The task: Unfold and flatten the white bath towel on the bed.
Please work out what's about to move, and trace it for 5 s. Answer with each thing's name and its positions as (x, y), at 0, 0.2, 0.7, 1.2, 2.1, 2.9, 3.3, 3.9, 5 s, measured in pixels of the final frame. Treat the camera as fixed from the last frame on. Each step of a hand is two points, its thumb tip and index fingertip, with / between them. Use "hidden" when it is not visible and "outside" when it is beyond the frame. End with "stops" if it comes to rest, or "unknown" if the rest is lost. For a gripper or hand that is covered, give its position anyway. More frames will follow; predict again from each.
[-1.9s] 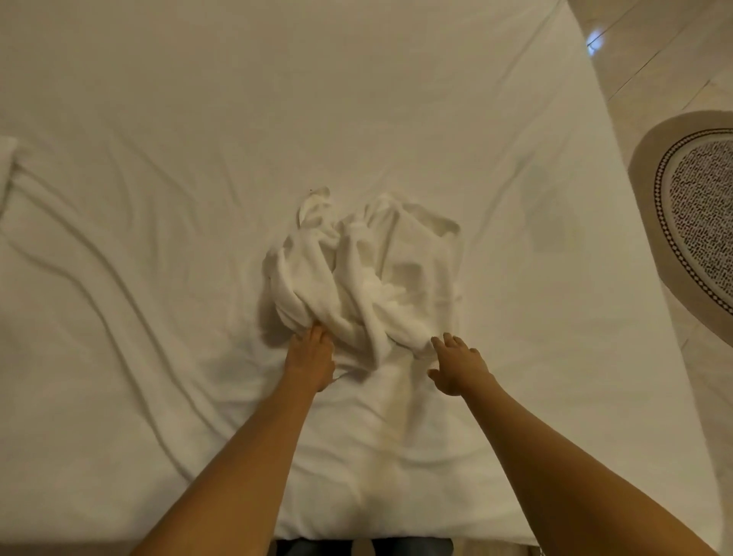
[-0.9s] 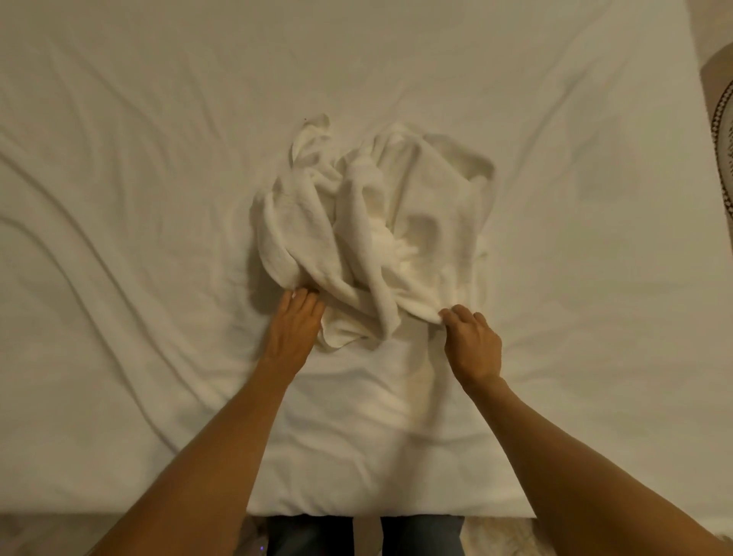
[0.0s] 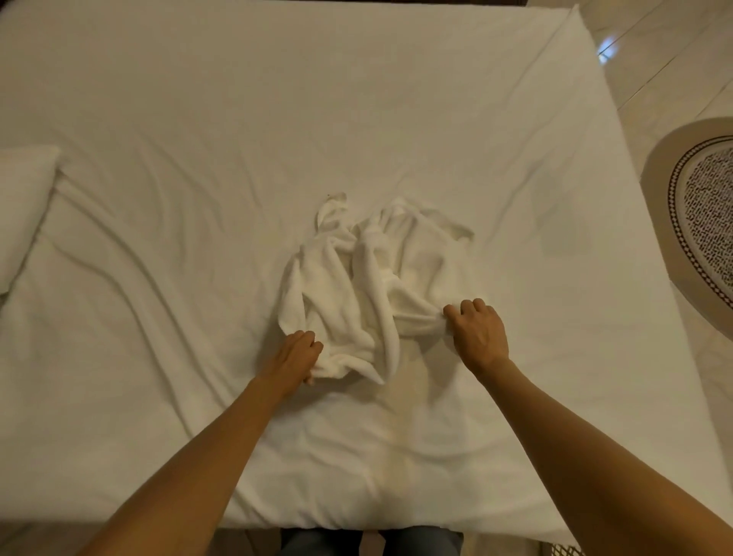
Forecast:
white bath towel: (373, 292) (374, 292) (389, 240) (408, 9) (378, 237) (377, 289) (380, 286) (374, 291) (374, 291)
left hand: (310, 368)/(313, 356) (303, 375)/(305, 357) (302, 151)/(312, 107) outside (250, 354)/(285, 317) (245, 384)/(270, 352) (271, 413)/(281, 381) (300, 351)/(294, 324) (480, 243)/(478, 214)
right hand: (471, 346)/(461, 329) (473, 336)/(467, 330) (485, 156)/(475, 136) outside (475, 320)/(477, 314) (508, 397)/(488, 377) (474, 419)/(479, 386) (473, 363)/(482, 338) (512, 346)/(522, 328)

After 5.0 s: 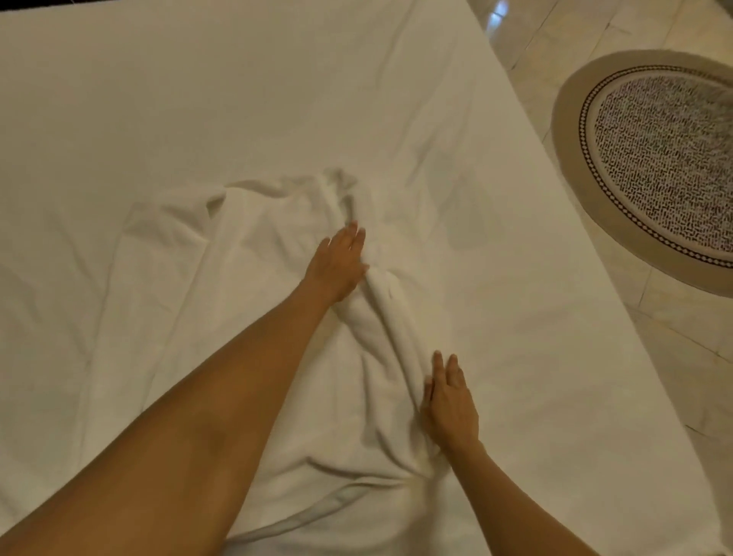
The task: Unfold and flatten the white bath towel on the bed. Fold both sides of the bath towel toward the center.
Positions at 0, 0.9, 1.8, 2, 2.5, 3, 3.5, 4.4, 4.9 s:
white bath towel: (269, 332) (285, 258) (351, 333) (402, 334) (343, 291) (359, 311) (344, 307) (373, 298) (362, 307)
left hand: (366, 262)/(357, 225) (424, 233)/(410, 215) (439, 203)/(455, 179) (511, 204)/(521, 181) (494, 267)/(489, 239) (427, 216)/(444, 200) (400, 198)/(399, 202) (453, 165)/(447, 129) (437, 206)/(423, 180)
right hand: (432, 378)/(442, 350) (428, 367)/(434, 378) (517, 384)/(521, 356) (566, 390)/(577, 357) (537, 364)/(554, 341) (521, 278)/(539, 255) (502, 222)/(494, 223) (530, 203)/(544, 172) (501, 231)/(514, 212)

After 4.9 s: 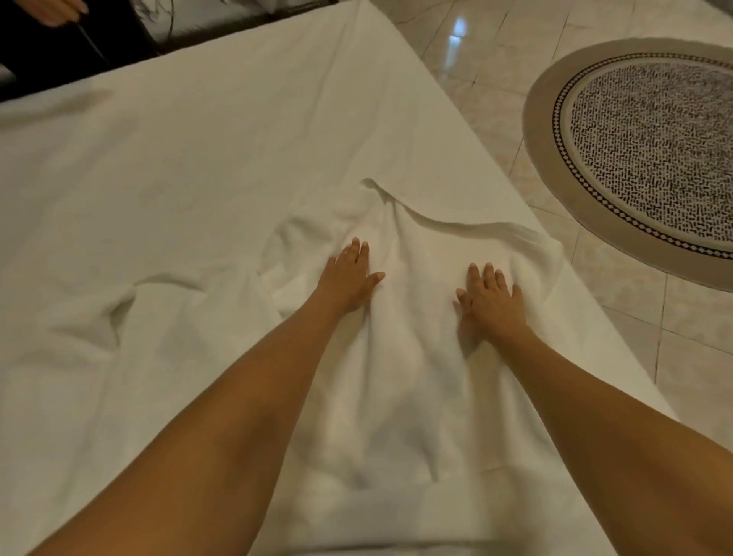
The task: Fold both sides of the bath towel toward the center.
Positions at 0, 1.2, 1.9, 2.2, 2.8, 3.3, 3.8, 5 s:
white bath towel: (326, 401) (326, 401) (326, 401) (299, 402) (279, 422) (284, 423) (237, 436) outside
left hand: (379, 272)/(361, 242) outside/(14, 529) outside outside outside outside outside outside
right hand: (463, 291)/(476, 263) (151, 536)/(169, 484) outside outside outside outside outside outside

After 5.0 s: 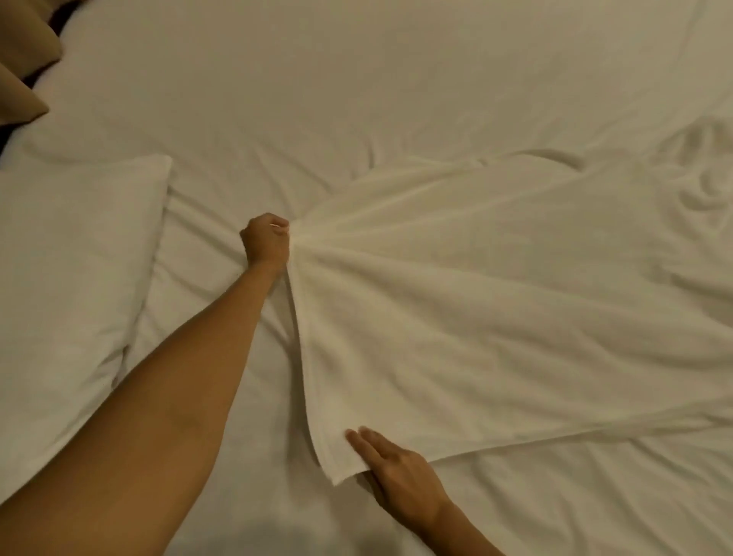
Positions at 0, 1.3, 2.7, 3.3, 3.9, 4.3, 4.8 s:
white bath towel: (550, 298) (605, 289) (612, 283) (593, 284) (601, 283) (614, 285) (613, 268)
left hand: (278, 240)/(283, 228) (440, 403)/(421, 364) (543, 451)/(551, 422) outside/(661, 371) outside/(674, 372) outside/(709, 339) outside
right hand: (355, 493)/(344, 440) (557, 414)/(555, 379) outside outside outside outside outside

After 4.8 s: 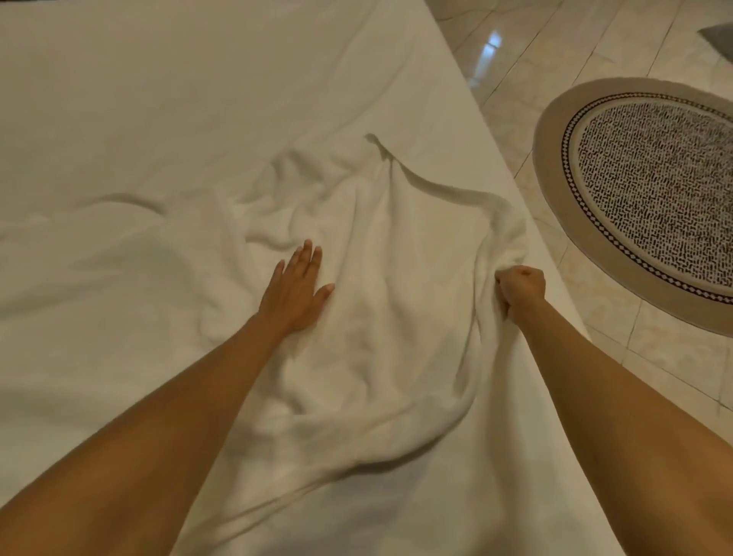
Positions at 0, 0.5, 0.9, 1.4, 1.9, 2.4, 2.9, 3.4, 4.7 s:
white bath towel: (200, 327) (304, 310) (331, 312) (310, 315) (238, 336) (199, 375) (231, 351) (213, 355) outside
left hand: (330, 281)/(315, 243) (372, 185)/(367, 155) (376, 150)/(376, 145) (372, 158)/(368, 144) (268, 149)/(279, 130) (228, 255)/(241, 243) (293, 219)/(289, 196) (253, 199)/(251, 208) outside
right hand: (500, 277)/(505, 273) (486, 252)/(513, 239) (494, 256)/(508, 244) (494, 250)/(504, 251) (471, 303)/(488, 290) (332, 443)/(334, 390) (325, 439)/(339, 384) (327, 444)/(335, 375) outside

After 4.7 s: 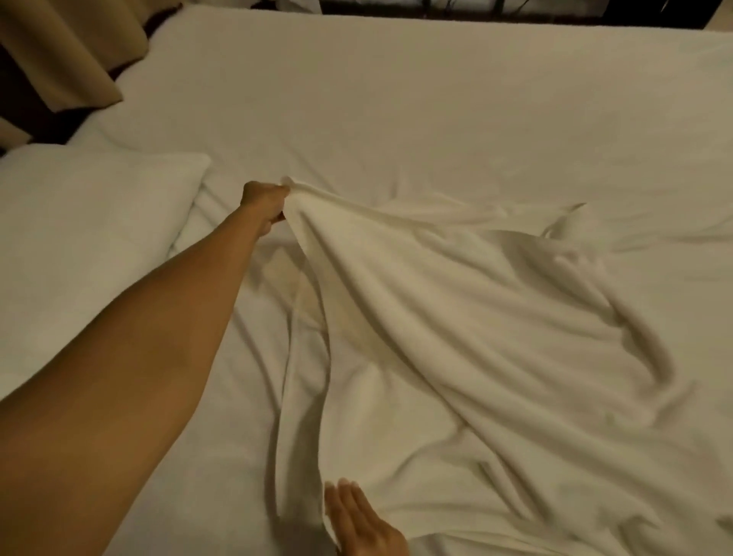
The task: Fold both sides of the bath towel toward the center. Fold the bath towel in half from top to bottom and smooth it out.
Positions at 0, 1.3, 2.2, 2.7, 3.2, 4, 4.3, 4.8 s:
white bath towel: (481, 373) (469, 371) (482, 371) (475, 371) (475, 371) (473, 364) (482, 357) (555, 276)
left hand: (292, 186)/(287, 192) (303, 262)/(297, 250) (329, 359)/(301, 327) (424, 546)/(372, 467) (294, 545)/(305, 484) (270, 550)/(296, 515) (320, 481)/(337, 439) (247, 105)/(266, 90)
right hand: (332, 500)/(321, 498) (262, 531)/(272, 492) (349, 528)/(348, 480) outside/(614, 509) outside/(669, 505) outside/(718, 510) outside outside

